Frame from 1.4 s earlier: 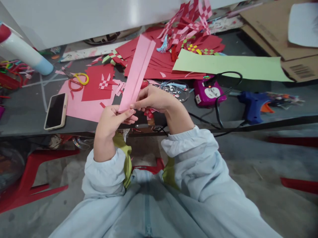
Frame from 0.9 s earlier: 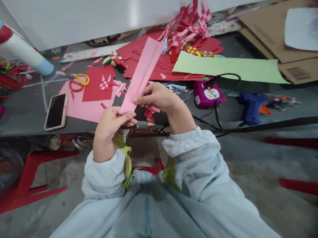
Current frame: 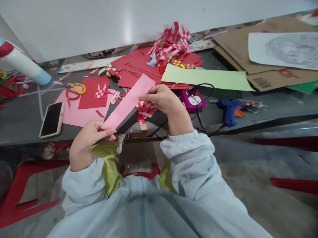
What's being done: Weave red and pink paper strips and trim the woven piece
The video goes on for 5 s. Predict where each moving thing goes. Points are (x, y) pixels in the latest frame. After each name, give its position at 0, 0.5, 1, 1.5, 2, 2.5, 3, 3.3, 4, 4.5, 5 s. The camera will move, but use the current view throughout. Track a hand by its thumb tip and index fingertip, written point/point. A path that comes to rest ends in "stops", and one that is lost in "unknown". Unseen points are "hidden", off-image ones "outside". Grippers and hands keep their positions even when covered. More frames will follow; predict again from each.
long pink paper strip: (128, 102) (123, 108) (124, 109) (128, 112) (120, 113) (113, 114) (116, 109) (124, 115) (132, 118) (132, 117) (126, 116)
left hand: (118, 132)/(115, 135) (110, 136)/(108, 138) (110, 132)/(107, 136) (106, 119)/(105, 124) (114, 118)/(115, 122) (106, 116)/(106, 122) (107, 111)/(106, 117) (111, 113)/(107, 106) (121, 115)/(118, 117) (121, 113)/(115, 123) (113, 113)/(111, 119)
right hand: (135, 101)/(144, 101) (140, 98)/(147, 99) (148, 96)/(152, 97) (152, 94)/(153, 96) (127, 120)/(126, 116) (120, 121)/(119, 118) (124, 113)/(125, 111) (135, 115)/(132, 115) (137, 114)/(135, 113) (132, 110)/(129, 110) (133, 110)/(121, 114)

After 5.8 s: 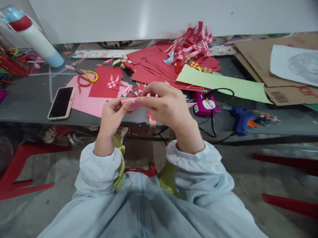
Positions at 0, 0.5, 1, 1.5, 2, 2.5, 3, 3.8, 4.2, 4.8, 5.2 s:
long pink paper strip: (137, 104) (147, 101) (149, 102) (142, 108) (142, 108) (141, 110) (136, 111) (131, 108) (129, 105) (121, 104) (124, 103)
left hand: (132, 101)/(134, 99) (133, 103)/(134, 99) (138, 108)/(138, 101) (138, 105)/(135, 102) (141, 105)/(137, 104) (130, 100)/(126, 101) (120, 97)/(115, 98) (132, 98)/(128, 102) (127, 95)/(124, 100) (116, 91)/(116, 102) (123, 95)/(122, 103)
right hand: (144, 99)/(136, 106) (139, 103)/(137, 103) (142, 103)/(140, 107) (142, 102)/(144, 106) (140, 105)/(142, 108) (141, 106)/(142, 110) (143, 109)/(145, 112) (134, 104)/(138, 109) (140, 106)/(140, 110) (151, 111)/(144, 111) (137, 106)/(139, 110)

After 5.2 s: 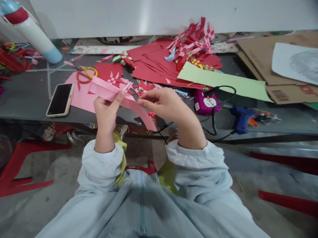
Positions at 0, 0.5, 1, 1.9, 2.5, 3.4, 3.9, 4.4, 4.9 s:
long pink paper strip: (125, 100) (125, 102) (121, 98) (118, 99) (118, 100) (117, 99) (126, 103) (132, 112) (125, 111)
left hand: (123, 92)/(122, 100) (128, 97)/(126, 99) (126, 96)/(122, 96) (130, 94)/(123, 94) (129, 98)/(128, 96) (126, 92)/(119, 90) (123, 90)/(121, 99) (134, 98)/(130, 100) (125, 95)/(121, 97)
right hand: (137, 103)/(140, 108) (132, 108)/(137, 109) (134, 104)/(135, 105) (133, 102)/(134, 104) (140, 104)/(142, 103) (137, 100)/(140, 104) (135, 104)/(138, 108) (132, 110)/(138, 114) (134, 120)/(138, 122)

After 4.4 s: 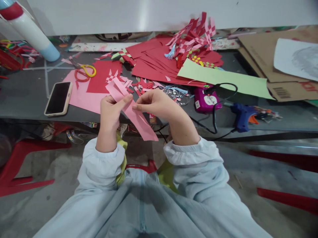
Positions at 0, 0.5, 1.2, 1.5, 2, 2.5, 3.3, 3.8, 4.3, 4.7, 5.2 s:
long pink paper strip: (131, 110) (124, 110) (116, 100) (116, 93) (109, 92) (110, 94) (135, 90) (140, 86) (137, 87) (130, 87) (121, 89)
left hand: (133, 96)/(129, 99) (124, 93)/(120, 95) (115, 89)/(111, 98) (128, 98)/(124, 99) (120, 94)/(116, 95) (120, 88)/(115, 89) (112, 85)/(109, 88) (107, 83)/(108, 100) (103, 83)/(103, 99) (103, 83)/(103, 95) (113, 85)/(111, 93)
right hand: (132, 109)/(137, 112) (133, 119)/(137, 120) (135, 120)/(140, 122) (134, 118)/(138, 119) (136, 122)/(138, 124) (139, 92)/(143, 93) (157, 85)/(161, 85) (164, 83)/(167, 81) (161, 84)/(165, 80) (156, 86)/(159, 76) (147, 90)/(151, 83)

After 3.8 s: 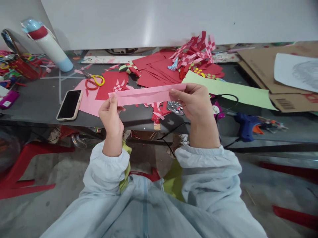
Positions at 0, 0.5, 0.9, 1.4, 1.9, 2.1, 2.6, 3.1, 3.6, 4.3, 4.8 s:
long pink paper strip: (147, 95) (144, 96) (138, 96) (129, 98) (124, 102) (127, 104) (128, 103) (131, 105) (133, 106) (134, 107) (136, 108)
left hand: (118, 92)/(117, 107) (114, 92)/(113, 106) (114, 92)/(112, 103) (123, 94)/(120, 101) (126, 96)/(124, 101) (133, 98)/(130, 105) (137, 100)/(135, 108) (139, 104)/(134, 112) (141, 105)/(136, 113) (140, 104)/(136, 105) (141, 103)/(138, 106)
right hand: (169, 93)/(171, 91) (166, 94)/(170, 90) (162, 95)/(164, 86) (154, 99)/(157, 92) (148, 104)/(151, 98) (144, 105)/(146, 102) (145, 105)/(143, 107) (148, 105)/(149, 112) (145, 104)/(143, 106) (146, 104)/(146, 110) (143, 106)/(144, 109)

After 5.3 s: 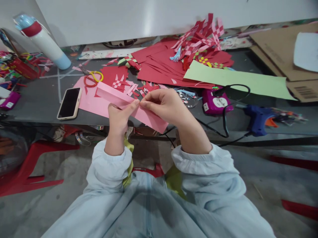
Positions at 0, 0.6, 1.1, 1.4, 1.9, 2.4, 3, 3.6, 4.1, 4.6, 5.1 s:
long pink paper strip: (132, 107) (130, 100) (130, 99) (126, 100) (127, 85) (123, 95) (120, 94) (121, 97) (124, 95) (123, 94) (113, 96)
left hand: (140, 100)/(135, 100) (138, 98)/(133, 105) (143, 101)/(138, 103) (139, 99)/(134, 97) (131, 93)/(126, 105) (137, 97)/(135, 101) (140, 99)/(137, 103) (140, 97)/(138, 103) (143, 97)/(138, 103) (140, 96)/(137, 97) (131, 93)/(129, 99)
right hand: (141, 105)/(141, 109) (144, 104)/(145, 106) (146, 102)/(146, 106) (145, 106)/(148, 108) (148, 95)/(147, 91) (142, 99)/(140, 99) (144, 97)/(144, 100) (143, 97)/(140, 99) (146, 95)/(144, 101) (142, 95)/(141, 101) (136, 107)/(141, 107)

